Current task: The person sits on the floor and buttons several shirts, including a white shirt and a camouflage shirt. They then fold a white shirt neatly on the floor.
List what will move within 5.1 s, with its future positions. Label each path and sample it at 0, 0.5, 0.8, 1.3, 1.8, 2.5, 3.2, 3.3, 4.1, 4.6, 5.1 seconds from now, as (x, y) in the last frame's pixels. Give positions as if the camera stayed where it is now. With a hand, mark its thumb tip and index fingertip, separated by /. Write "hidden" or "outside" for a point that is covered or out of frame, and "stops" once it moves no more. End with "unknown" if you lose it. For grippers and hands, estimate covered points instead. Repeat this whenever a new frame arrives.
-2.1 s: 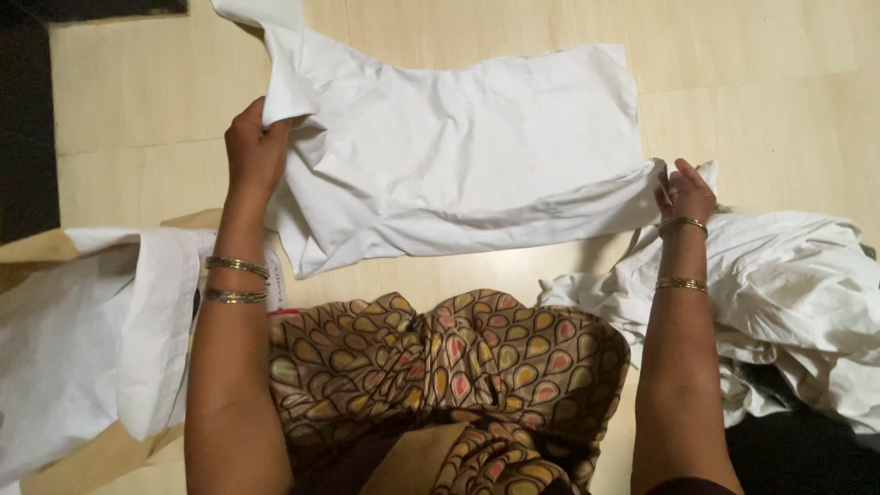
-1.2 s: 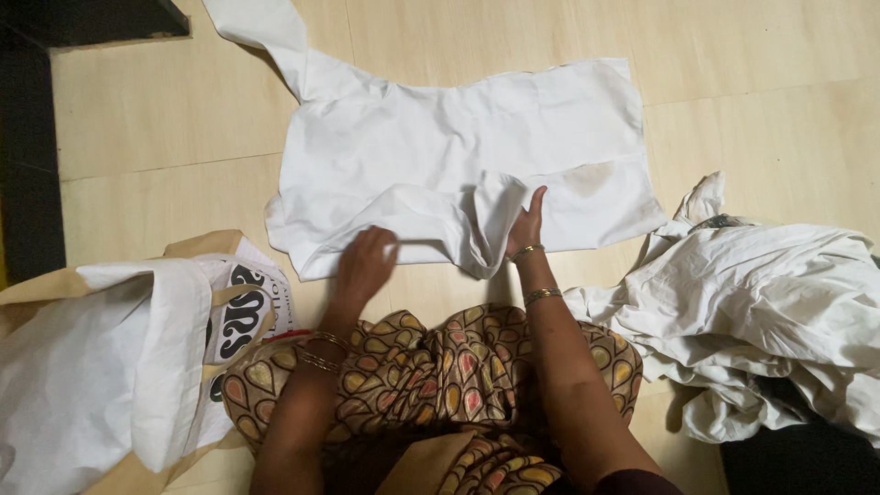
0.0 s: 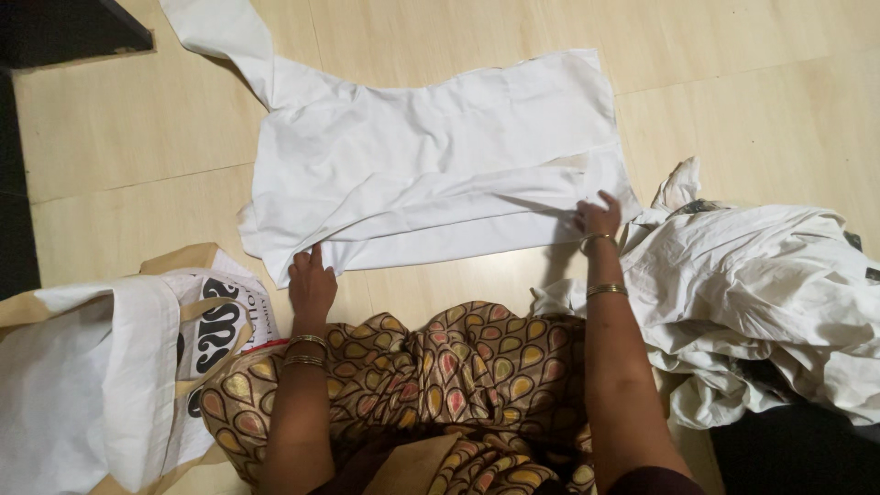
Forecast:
white long-sleeved shirt: (437, 172) (435, 171) (433, 170) (434, 170) (439, 175) (433, 219) (437, 215) (435, 215) (416, 191) (434, 228) (430, 241)
left hand: (330, 270)/(316, 242) (332, 278)/(316, 259) (299, 280)/(279, 276) (296, 274)/(295, 265) (346, 271)/(362, 249) (343, 309)/(354, 302) (293, 113)/(265, 112) (293, 112)/(270, 112) (218, 107)/(213, 100) (284, 311)/(287, 297) (364, 367)/(369, 355)
right hand: (581, 202)/(604, 191) (597, 198)/(600, 196) (590, 216)/(585, 210) (587, 225)/(594, 204) (568, 241)/(565, 231) (566, 259)/(566, 254) (546, 95)/(543, 88) (544, 95)/(541, 91) (592, 117)/(588, 117) (589, 239)/(585, 231) (564, 252)/(568, 238)

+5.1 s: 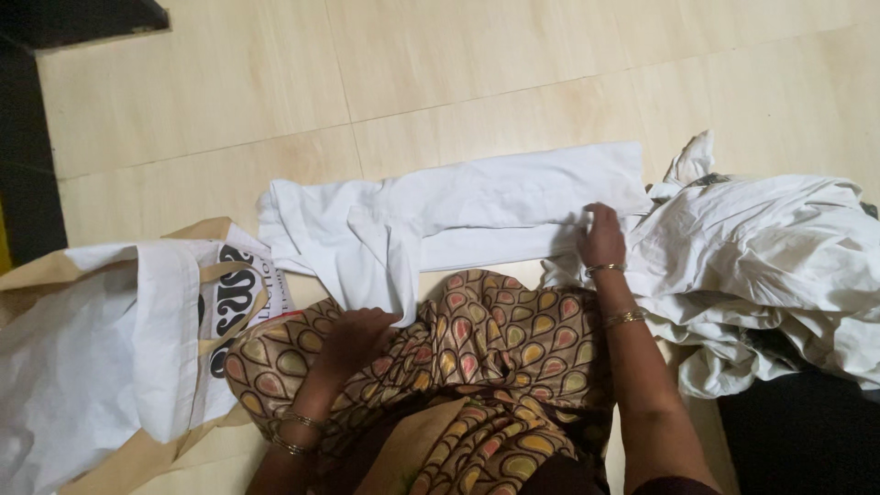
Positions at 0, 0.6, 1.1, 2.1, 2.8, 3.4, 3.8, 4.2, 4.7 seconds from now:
white long-sleeved shirt: (451, 214) (460, 232) (449, 229) (455, 223) (450, 220) (454, 227) (449, 228) (451, 222) (451, 212)
left hand: (391, 329)/(396, 318) (377, 327)/(378, 308) (342, 252)/(332, 247) (339, 242)/(329, 233) (339, 236)/(330, 236) (339, 234)/(330, 236) (329, 228)/(322, 230) (426, 271)/(427, 260) (436, 251)/(427, 230)
right hand: (579, 228)/(583, 214) (417, 276)/(410, 261) (574, 205)/(597, 176) (606, 190)/(609, 176) (610, 175)/(608, 157) (602, 196)/(601, 175) (595, 199)/(607, 173) (591, 201)/(612, 175) (568, 188)/(582, 165)

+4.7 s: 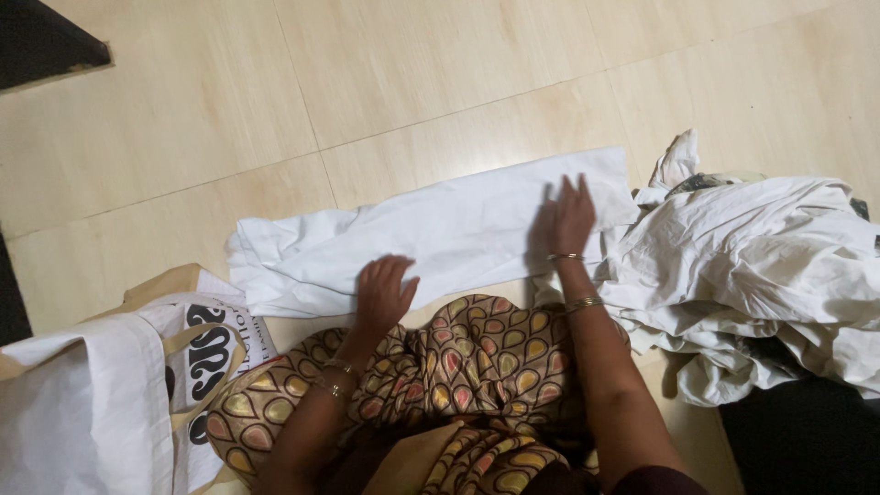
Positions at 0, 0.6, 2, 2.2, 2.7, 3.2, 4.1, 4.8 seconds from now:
white long-sleeved shirt: (433, 239) (431, 214) (382, 238) (382, 238) (377, 236) (373, 233) (384, 228) (384, 228)
left hand: (421, 283)/(409, 262) (374, 199)/(344, 172) (338, 240)/(309, 212) (337, 241)/(307, 212) (336, 235)/(306, 207) stops
right hand: (552, 205)/(564, 180) (433, 206)/(449, 173) (376, 238)/(389, 199) (471, 208)/(497, 174) (555, 235)/(590, 224) (584, 226)/(595, 223) (467, 183)/(493, 149) (395, 242)/(414, 198)

